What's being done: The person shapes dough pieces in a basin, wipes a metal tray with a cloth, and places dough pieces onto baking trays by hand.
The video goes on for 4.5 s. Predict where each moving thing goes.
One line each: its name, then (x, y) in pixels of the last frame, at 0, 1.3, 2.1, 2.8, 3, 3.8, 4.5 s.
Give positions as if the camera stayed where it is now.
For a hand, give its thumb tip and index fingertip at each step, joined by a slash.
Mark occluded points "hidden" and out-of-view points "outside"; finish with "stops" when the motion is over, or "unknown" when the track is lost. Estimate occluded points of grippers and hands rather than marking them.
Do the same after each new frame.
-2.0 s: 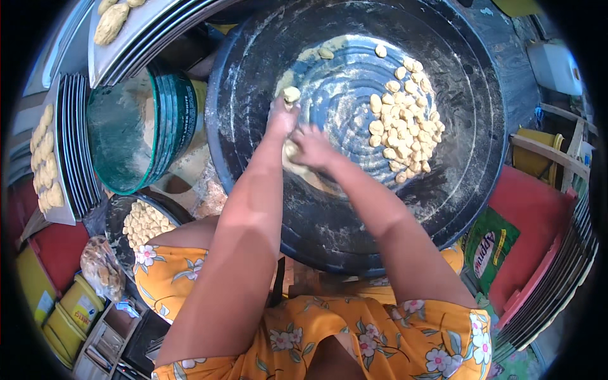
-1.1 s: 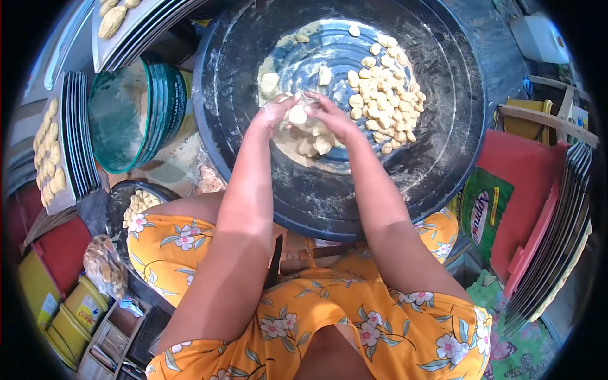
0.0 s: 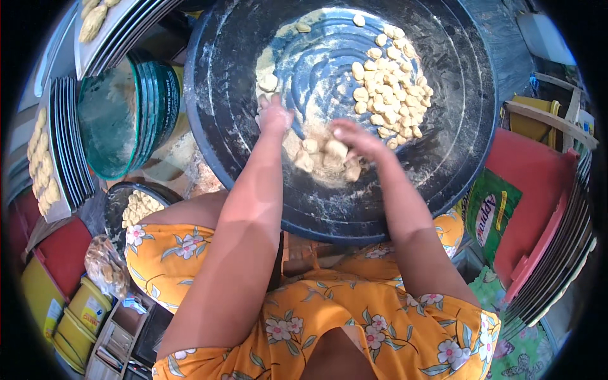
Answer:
bunch of dough pieces: (323, 154) (297, 129) (295, 149) (310, 147) (322, 152) (317, 149) (339, 169)
left hand: (292, 112)/(275, 97) (250, 49)/(252, 49) (306, 124)/(298, 124) (295, 138)/(292, 121) (307, 165)/(303, 142) (309, 160)/(313, 140) (314, 169)/(313, 155)
right hand: (333, 134)/(334, 127) (270, 68)/(276, 66) (298, 152)/(298, 139) (305, 152)/(300, 117) (329, 165)/(329, 131) (324, 160)/(320, 136) (361, 169)/(352, 164)

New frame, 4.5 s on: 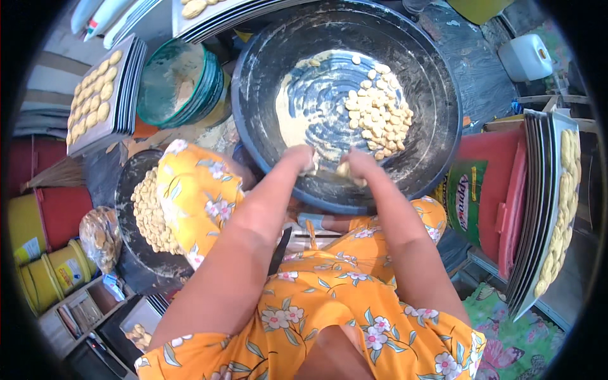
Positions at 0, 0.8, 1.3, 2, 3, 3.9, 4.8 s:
bunch of dough pieces: (331, 167) (190, 201) (165, 235) (147, 293) (134, 322) (203, 363) (213, 363)
left hand: (311, 164)/(311, 155) (161, 211)/(156, 192) (148, 250)/(149, 238) (136, 312)/(128, 296) (137, 332)/(127, 314) (209, 373)/(198, 365) (218, 373)/(205, 364)
right hand: (349, 168)/(342, 165) (213, 203)/(199, 155) (167, 232)/(154, 202) (145, 282)/(128, 262) (120, 327)/(115, 319) (170, 363)/(164, 354) (176, 356)/(167, 357)

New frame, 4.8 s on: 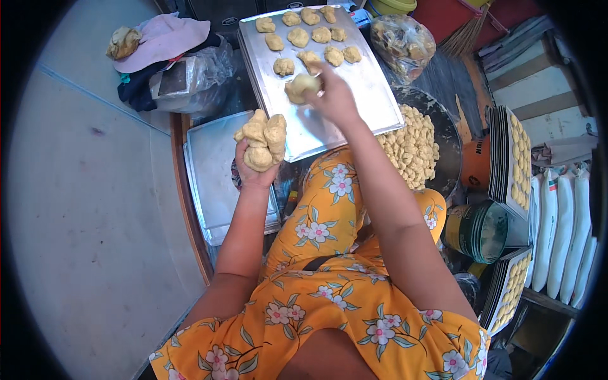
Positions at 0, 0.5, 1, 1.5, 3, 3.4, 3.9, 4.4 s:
bunch of dough pieces: (262, 140) (282, 123) (284, 121) (286, 124) (281, 138) (298, 135) (324, 143) (344, 144)
dough piece: (307, 85) (322, 81) stops
dough piece: hidden hidden hidden (369, 65) (367, 80) stops
dough piece: hidden hidden hidden hidden hidden hidden (330, 105) (355, 104)
left hand: (242, 138)/(260, 117) (264, 119)/(279, 102) (264, 116)/(279, 99) (271, 116)/(285, 101) (267, 126)/(285, 115) (287, 120)/(302, 114) (317, 121)/(332, 118) (341, 126)/(348, 123)
right hand: (307, 92)/(308, 70) (319, 98)/(313, 87) (345, 94)/(345, 81) (360, 75)/(369, 61) (318, 126)/(318, 119) (338, 111)/(340, 97) (346, 107)/(343, 100) (366, 101)/(367, 97)

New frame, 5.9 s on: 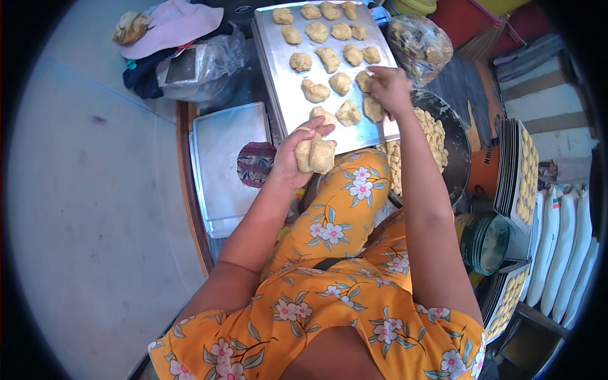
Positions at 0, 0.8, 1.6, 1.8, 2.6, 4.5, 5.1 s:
bunch of dough pieces: (315, 154) hidden (338, 124) (338, 124) (329, 123) hidden hidden
metal baking tray: (235, 164) (235, 164) (235, 164) (235, 164) (235, 164) (241, 152) (223, 179)
round patterned cloth: (257, 164) (257, 164) (257, 164) (257, 164) (257, 164) (260, 148) (258, 180)
left hand: (310, 132)/(324, 120) (346, 147)/(311, 96) (296, 129)/(297, 126) (296, 127)/(297, 125) (299, 125)/(293, 120) (215, 193)/(220, 190) (197, 221)/(194, 213)
right hand: (373, 83)/(371, 72) (327, 131)/(316, 111) (350, 118)/(333, 105) (351, 118)/(334, 104) (342, 121)/(328, 106) (457, 123)/(455, 123) (240, 178)/(250, 155)

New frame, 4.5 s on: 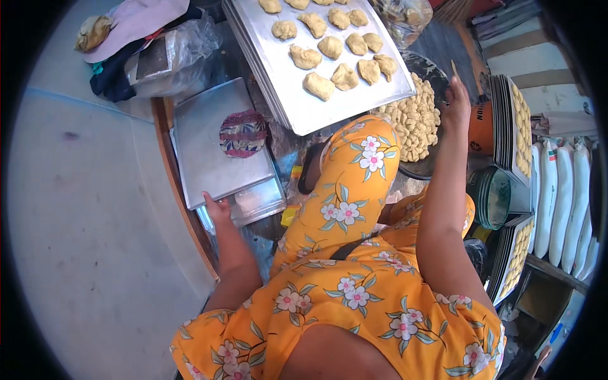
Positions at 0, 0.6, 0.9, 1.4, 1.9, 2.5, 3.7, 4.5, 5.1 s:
metal baking tray: (223, 142) (212, 177) (182, 182) (145, 213) (144, 235) (145, 248) (167, 225) (105, 252) (100, 259)
round patterned cloth: (243, 134) (251, 167) (222, 200) (168, 278) (102, 254) (205, 68) (239, 207) (72, 113) (189, 144)
left hand: (205, 192)/(210, 188) (194, 228)/(188, 220) (167, 234)/(168, 219) (133, 312)/(130, 274) (148, 355)/(131, 325) (142, 358)/(116, 320) (91, 323)/(82, 290) outside/(94, 342) outside/(84, 337)
right hand: (455, 79)/(450, 79) (230, 170)/(235, 143) (204, 211)/(205, 176) (176, 304)/(143, 309) (122, 267)/(77, 285) (186, 57)/(199, 34) (262, 261)/(228, 283) (56, 177)/(40, 104) (168, 180)/(171, 125)

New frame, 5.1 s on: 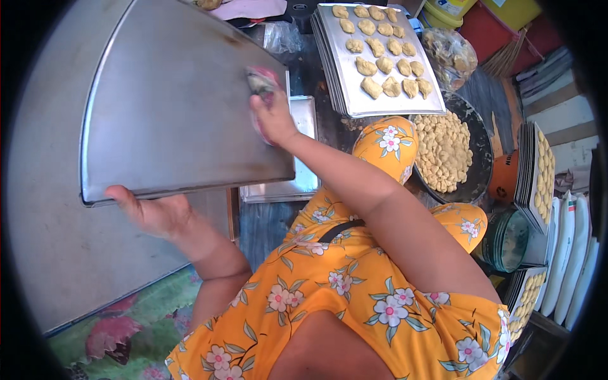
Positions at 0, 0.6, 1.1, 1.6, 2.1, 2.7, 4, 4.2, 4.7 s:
metal baking tray: (185, 106) (347, 90) (381, 54) (375, 65) stops
round patterned cloth: (265, 103) (296, 142) (317, 168) stops
dough piece: hidden hidden hidden hidden hidden hidden (388, 55) (383, 58) (322, 8)
dough piece: hidden hidden hidden hidden hidden hidden (433, 169) (461, 117) (355, 6)
left hand: (107, 193)/(112, 154) (321, 175)/(357, 166) (331, 80)/(348, 56) (324, 71)/(323, 68) (451, 160)/(460, 145) (451, 163)/(455, 159) (393, 72)/(392, 55) (379, 60)/(381, 51) (323, 12)/(321, 4)
right hand: (250, 103)/(264, 75) (465, 29)/(425, 22) (449, 83)/(443, 75) (438, 102)/(441, 104) (423, 156)/(429, 144) (419, 161)/(417, 153) (428, 164)/(430, 165) (463, 117)/(461, 110) (355, 11)/(355, 9)

